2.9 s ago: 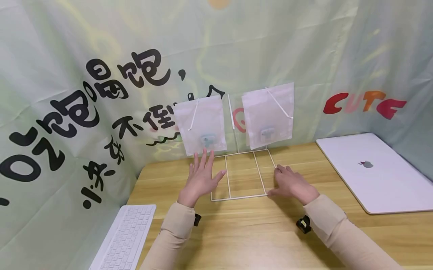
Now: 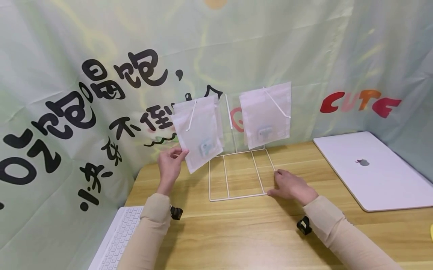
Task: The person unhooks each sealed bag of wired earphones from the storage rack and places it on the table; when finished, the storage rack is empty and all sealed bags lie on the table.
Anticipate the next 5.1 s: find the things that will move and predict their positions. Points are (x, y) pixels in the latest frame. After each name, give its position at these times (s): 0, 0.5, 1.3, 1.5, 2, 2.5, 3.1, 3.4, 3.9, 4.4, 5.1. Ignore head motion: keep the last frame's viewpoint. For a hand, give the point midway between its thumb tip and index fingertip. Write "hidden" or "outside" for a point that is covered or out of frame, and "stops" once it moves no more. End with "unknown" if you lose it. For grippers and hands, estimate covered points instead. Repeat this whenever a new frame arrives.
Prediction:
sealed bag with teal earphones: (198, 137) (197, 144) (194, 155) (194, 159) (191, 167) (191, 173) (190, 173) (193, 178) (199, 172) (196, 181) (181, 187)
left hand: (190, 150) (189, 158) (186, 170) (185, 175) (181, 186) (179, 192) (182, 188) (182, 193) (186, 192) (178, 200) (165, 197)

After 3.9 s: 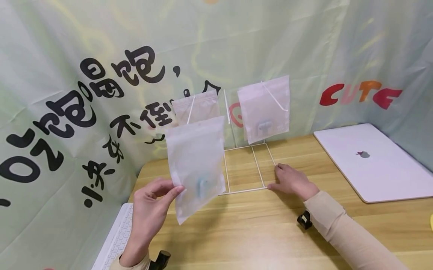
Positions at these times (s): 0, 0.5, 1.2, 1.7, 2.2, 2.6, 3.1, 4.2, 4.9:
sealed bag with teal earphones: (196, 168) (196, 175) (182, 182) (184, 179) (184, 184) (186, 184) (188, 183) stops
sealed bag with black earphones: (198, 110) (198, 110) (198, 110) (198, 110) (198, 110) (198, 110) (198, 110) (198, 110) (201, 118)
left hand: (185, 188) (178, 196) (166, 193) (168, 186) (167, 190) (170, 193) (170, 191) (183, 138) (188, 131)

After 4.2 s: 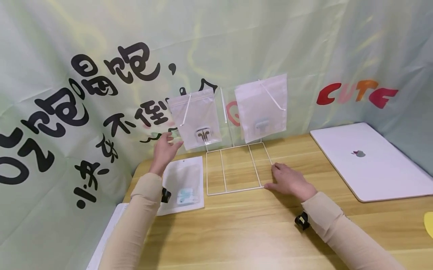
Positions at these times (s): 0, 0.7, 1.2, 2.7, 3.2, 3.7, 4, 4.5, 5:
sealed bag with black earphones: (195, 119) (195, 119) (195, 121) (190, 138) (188, 146) (187, 151) (185, 155) (185, 163) (192, 173)
left hand: (179, 137) (184, 130) (184, 131) (179, 144) (176, 151) (174, 159) (172, 163) (167, 168) (175, 179)

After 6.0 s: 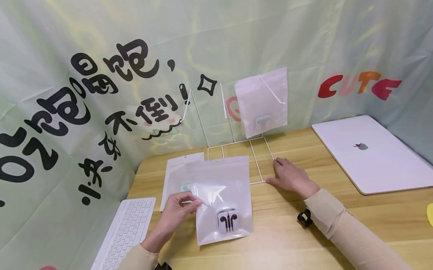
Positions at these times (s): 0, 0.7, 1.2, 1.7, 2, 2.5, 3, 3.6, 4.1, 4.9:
sealed bag with black earphones: (222, 200) (232, 218) (236, 230) (238, 233) stops
left hand: (204, 204) (212, 219) (215, 232) (215, 236) (215, 238) (213, 207) (221, 181) (221, 185) stops
right hand: (275, 171) (275, 171) (275, 171) (275, 171) (275, 170) (274, 170) (274, 170) (274, 171) (280, 131) (284, 110)

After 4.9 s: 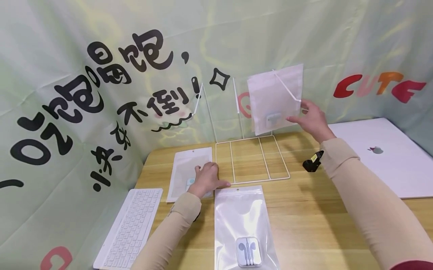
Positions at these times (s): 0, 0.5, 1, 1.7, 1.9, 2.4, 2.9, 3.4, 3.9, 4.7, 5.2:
sealed bag with light blue earphones: (275, 100) (277, 102) (277, 103) (282, 111) (284, 115) (291, 125) (297, 132) (304, 139) (309, 141) (333, 162) (327, 154)
right hand: (297, 108) (300, 107) (301, 110) (306, 120) (309, 124) (319, 136) (325, 144) (336, 152) (344, 155) (372, 170) (358, 155)

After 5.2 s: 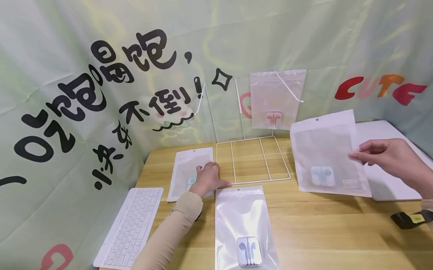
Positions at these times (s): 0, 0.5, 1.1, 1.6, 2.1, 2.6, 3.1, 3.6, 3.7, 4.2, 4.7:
sealed bag with light blue earphones: (328, 154) (321, 156) (316, 158) (314, 159) stops
sealed bag with pink earphones: (277, 100) (277, 100) (277, 100) (277, 100) (277, 100) (277, 100) (277, 100) (277, 100) (277, 101) (278, 104) (281, 108)
right hand: (359, 157) (345, 148) (342, 148) (346, 150) (337, 141) (313, 119) (304, 108) (297, 105) (296, 105) (298, 108) (300, 113)

